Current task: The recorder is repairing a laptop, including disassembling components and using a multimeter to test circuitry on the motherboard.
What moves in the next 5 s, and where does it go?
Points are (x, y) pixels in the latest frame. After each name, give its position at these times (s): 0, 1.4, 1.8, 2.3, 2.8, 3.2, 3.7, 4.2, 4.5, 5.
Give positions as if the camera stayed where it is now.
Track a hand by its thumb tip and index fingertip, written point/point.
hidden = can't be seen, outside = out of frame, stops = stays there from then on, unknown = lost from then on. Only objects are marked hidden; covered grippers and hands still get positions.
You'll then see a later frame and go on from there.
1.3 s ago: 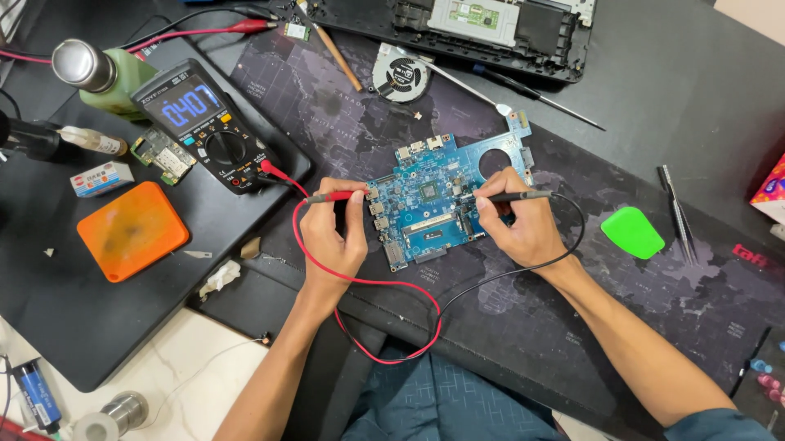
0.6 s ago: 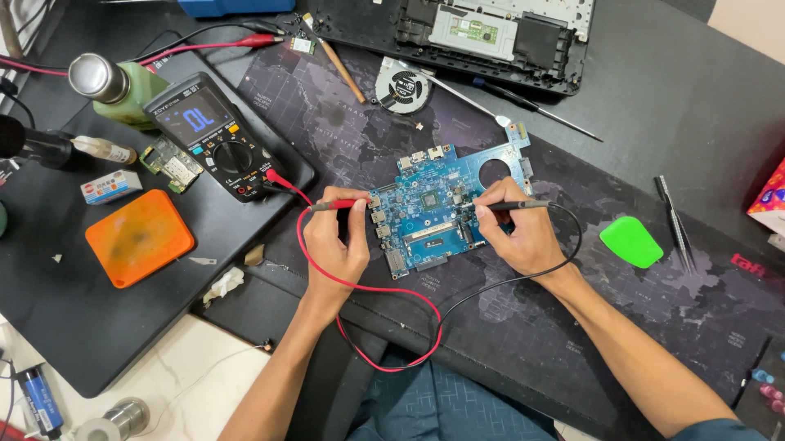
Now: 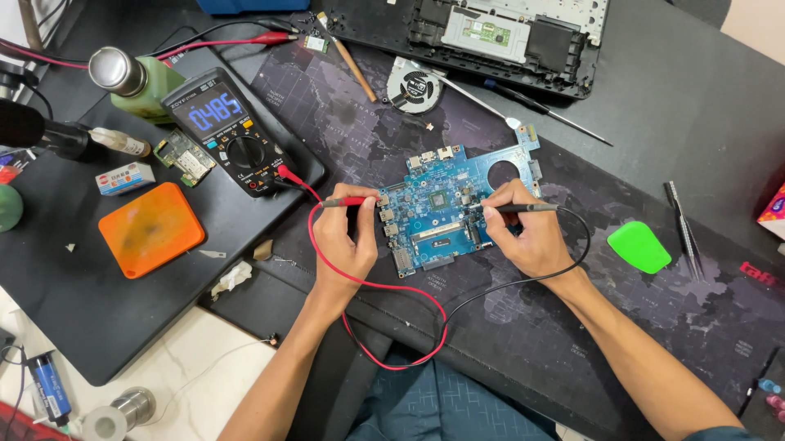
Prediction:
blue laptop motherboard: (453, 202) (453, 202) (453, 202) (474, 211) stops
red multimeter probe: (350, 202) (352, 202) (353, 203) (365, 206) (387, 206) stops
black multimeter probe: (519, 208) (502, 237) (506, 228) (558, 201) (539, 242) (533, 249) stops
left hand: (369, 198)/(371, 197) (369, 200)/(372, 197) (374, 201)/(375, 197) (391, 208)/(398, 205) (410, 204)/(416, 196) stops
right hand: (487, 212)/(491, 207) (473, 232)/(478, 221) (477, 227)/(480, 215) (521, 202)/(526, 196) (511, 233)/(522, 223) (503, 238)/(515, 230) stops

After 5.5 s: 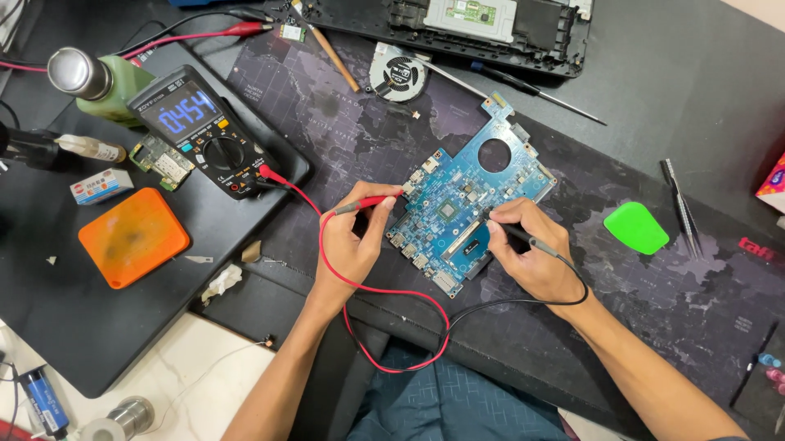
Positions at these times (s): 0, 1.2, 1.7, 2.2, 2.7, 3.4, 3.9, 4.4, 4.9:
black multimeter probe: (521, 235) (520, 234) (523, 229) (514, 229) (504, 236) (504, 234) (505, 223) stops
right hand: (490, 226)/(498, 218) (489, 225)/(498, 217) (490, 220)/(498, 211) (483, 217)/(489, 208) (478, 224)/(484, 215) (478, 223)/(484, 213) (479, 213)/(485, 205) stops

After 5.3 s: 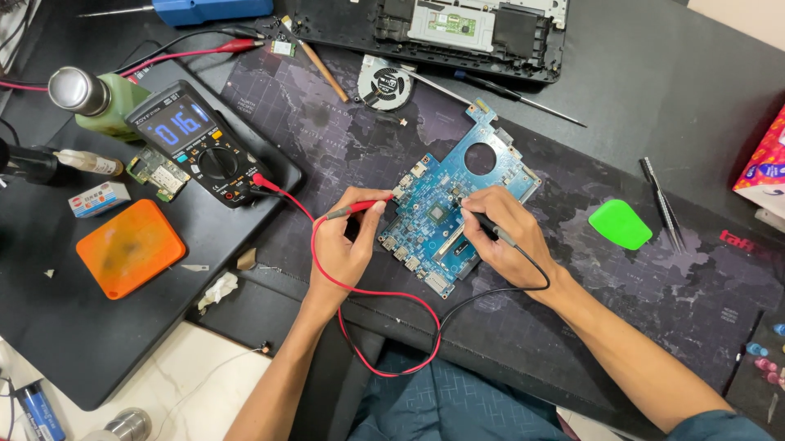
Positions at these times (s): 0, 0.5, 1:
black multimeter probe: (491, 227) (522, 195) (492, 217)
right hand: (465, 215)/(468, 205) (487, 196)/(491, 189) (467, 214)/(469, 201)

